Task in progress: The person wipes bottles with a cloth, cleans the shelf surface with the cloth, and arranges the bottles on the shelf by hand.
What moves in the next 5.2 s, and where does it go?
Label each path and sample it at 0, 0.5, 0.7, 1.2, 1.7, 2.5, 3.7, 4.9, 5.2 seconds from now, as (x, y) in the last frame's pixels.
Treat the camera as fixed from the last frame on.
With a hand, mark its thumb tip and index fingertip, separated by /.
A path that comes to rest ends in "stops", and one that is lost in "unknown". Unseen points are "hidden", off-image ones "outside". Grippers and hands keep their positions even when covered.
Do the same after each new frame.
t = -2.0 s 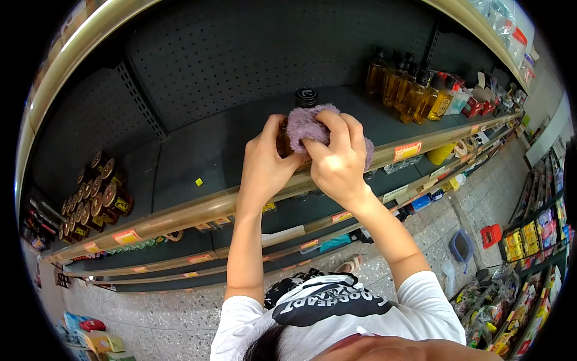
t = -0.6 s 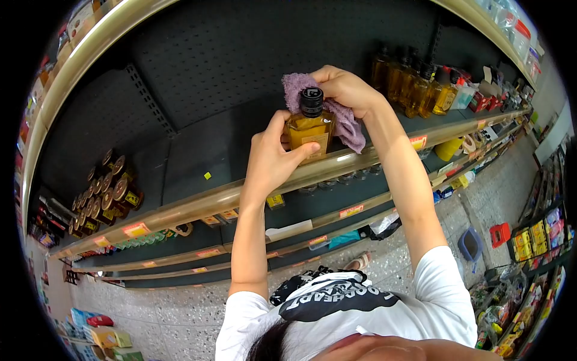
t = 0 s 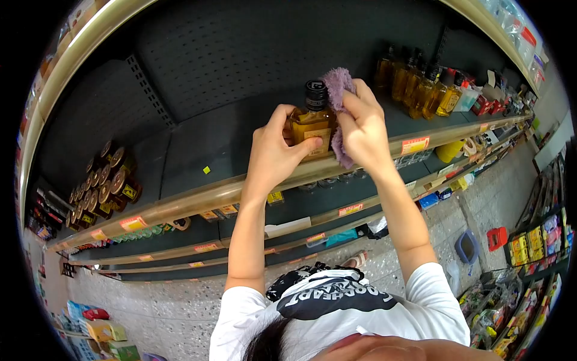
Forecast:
amber glass bottle with black cap: (312, 125) (310, 120) (309, 121) (315, 118) (311, 116) stops
purple cleaning cloth: (340, 110) (326, 139) (329, 128) (328, 142) (336, 122) (347, 136) (342, 132) (341, 132) (347, 124)
left hand: (321, 140)/(301, 116) (310, 134)/(294, 112) (311, 138)/(296, 113) (309, 147)/(301, 110) (311, 142)/(297, 108) (307, 139)/(296, 107) stops
right hand: (343, 112)/(332, 100) (322, 162)/(317, 150) (322, 148)/(319, 136) (320, 168)/(318, 158) (335, 143)/(332, 133) (348, 153)/(339, 147) (344, 146)/(332, 140) (347, 140)/(333, 136) (353, 127)/(340, 123)

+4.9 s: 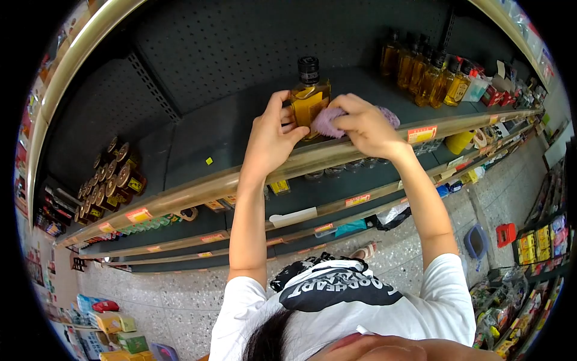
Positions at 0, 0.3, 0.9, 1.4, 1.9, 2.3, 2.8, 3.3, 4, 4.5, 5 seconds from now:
amber glass bottle with black cap: (310, 101) (311, 102) (310, 101) (314, 102) (313, 101) (312, 102) (306, 100) (294, 99) (291, 103) stops
purple cleaning cloth: (343, 121) (348, 112) (347, 122) (336, 115) (334, 120) (339, 119) (337, 118) (341, 113) (328, 106) (335, 122) (330, 109)
left hand: (305, 126)/(293, 95) (306, 127)/(293, 94) (308, 126)/(290, 93) (314, 126)/(304, 104) (309, 132)/(305, 104) (309, 121)/(303, 100) (315, 116)/(285, 84) (311, 110)/(271, 86) (283, 116)/(271, 100) (284, 115)/(273, 106) (289, 117)/(277, 108)
right hand: (349, 128)/(334, 125) (354, 116)/(341, 111) (339, 130)/(328, 131) (343, 121)/(334, 111) (344, 125)/(332, 120) (347, 114)/(333, 109) (344, 112)/(330, 106) (327, 131)/(328, 121) (325, 105)/(328, 104) (324, 121)/(326, 122) (320, 112)/(320, 106)

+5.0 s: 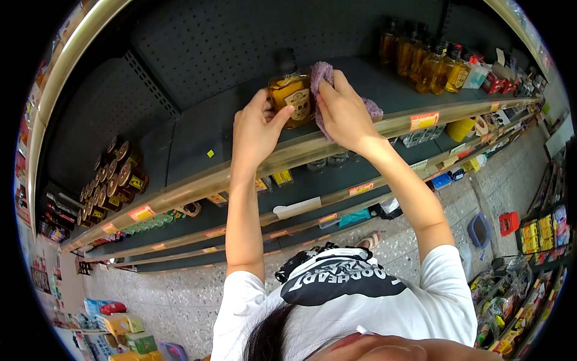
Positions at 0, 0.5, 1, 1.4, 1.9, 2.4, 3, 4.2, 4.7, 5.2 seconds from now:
amber glass bottle with black cap: (290, 92) (287, 90) (283, 90) (284, 91) (278, 90) (280, 88) (282, 88) (279, 87) (276, 86) (298, 84)
purple cleaning cloth: (331, 97) (338, 102) (316, 102) (319, 98) (316, 107) (321, 113) (323, 114) (304, 116) (302, 116) (364, 96)
left hand: (290, 106)/(278, 98) (291, 104)/(275, 98) (287, 106)/(275, 98) (292, 106)/(278, 99) (285, 107)/(270, 99) (291, 105)/(273, 97) (292, 105)/(274, 98) (280, 75)/(267, 71) (276, 74)/(264, 73) (296, 67)/(292, 67)
right hand: (322, 100)/(321, 93) (320, 114)/(321, 110) (307, 120)/(296, 104) (308, 102)/(305, 85) (311, 124)/(300, 110) (312, 112)/(310, 110) (310, 109)/(312, 116) (308, 113)/(304, 113) (306, 112)/(302, 114) (372, 95)/(358, 92)

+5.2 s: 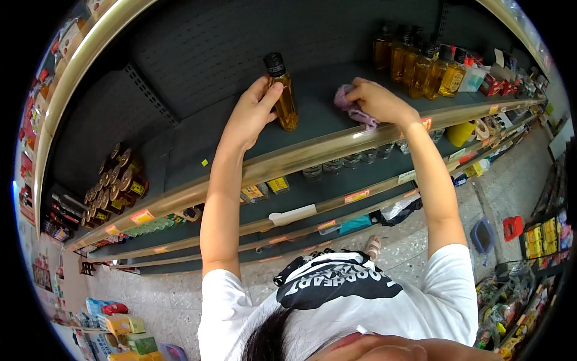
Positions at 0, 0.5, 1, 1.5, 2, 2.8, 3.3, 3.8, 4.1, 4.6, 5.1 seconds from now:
amber glass bottle with black cap: (283, 96) (352, 87) (394, 74) (396, 88) stops
purple cleaning cloth: (352, 105) (393, 84) (412, 31) (281, 125) (330, 91) (313, 73) (231, 99) (204, 110) (196, 118) (197, 113) (192, 119)
left hand: (280, 80)/(279, 79) (361, 74)/(351, 70) (404, 78)/(389, 69) (269, 142)/(268, 135) (181, 141)/(181, 137) (157, 155)/(159, 148) (151, 161)/(159, 151) (157, 162)/(165, 154) (147, 178)/(153, 170) (134, 182)/(138, 178) (136, 184)/(139, 180)
right hand: (361, 103)/(347, 100) (402, 79)/(392, 66) (425, 14)/outside (296, 138)/(279, 135) (315, 100)/(319, 90) (288, 76)/(303, 71) (215, 114)/(215, 108) (189, 123)/(186, 123) (187, 127)/(177, 130) (183, 123)/(177, 126) (186, 121)/(178, 125)

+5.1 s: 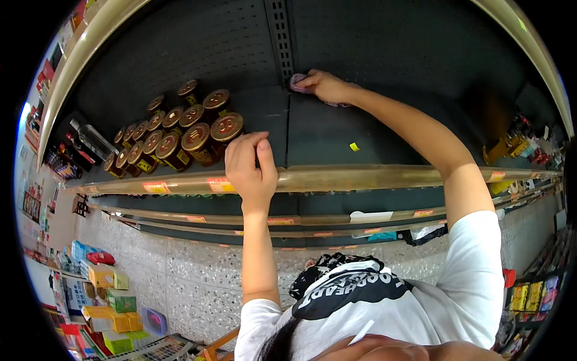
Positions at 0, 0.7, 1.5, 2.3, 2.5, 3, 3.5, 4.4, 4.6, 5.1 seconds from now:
purple cleaning cloth: (316, 88) (320, 106) (345, 135) (371, 95) (361, 95) (365, 145) (425, 117) (417, 115) (415, 116) (396, 116)
right hand: (307, 87)/(292, 87) (304, 116)/(287, 118) (340, 163)/(331, 173) (360, 93)/(347, 79) (356, 101)/(343, 90) (376, 161)/(352, 164) (427, 101)/(414, 92) (453, 93)/(444, 91) (446, 88)/(443, 90) (383, 108)/(377, 86)

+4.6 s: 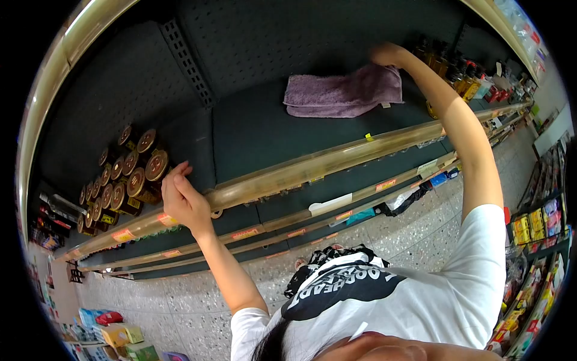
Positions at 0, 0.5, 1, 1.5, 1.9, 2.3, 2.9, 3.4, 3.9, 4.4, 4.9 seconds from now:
purple cleaning cloth: (344, 93) (317, 101) (344, 118) (381, 83) (300, 93) (217, 133) (200, 130) (217, 163) (281, 141) (229, 155) (213, 167)
left hand: (176, 174)/(184, 165) (176, 174)/(184, 166) (174, 177)/(182, 167) (179, 175)/(187, 166) (184, 174)/(189, 168) (186, 174)/(191, 169) (171, 186)/(180, 168) (167, 189)/(176, 168) (168, 188)/(178, 167) (168, 190)/(178, 167) (185, 189)/(192, 168)
right hand: (369, 55)/(368, 58) (298, 98)/(291, 78) (359, 142)/(332, 129) (366, 76)/(366, 70) (280, 99)/(282, 85) (203, 141)/(193, 131) (187, 140)/(182, 130) (218, 184)/(198, 182) (299, 155)/(274, 161) (221, 174)/(198, 168) (217, 168)/(198, 145)

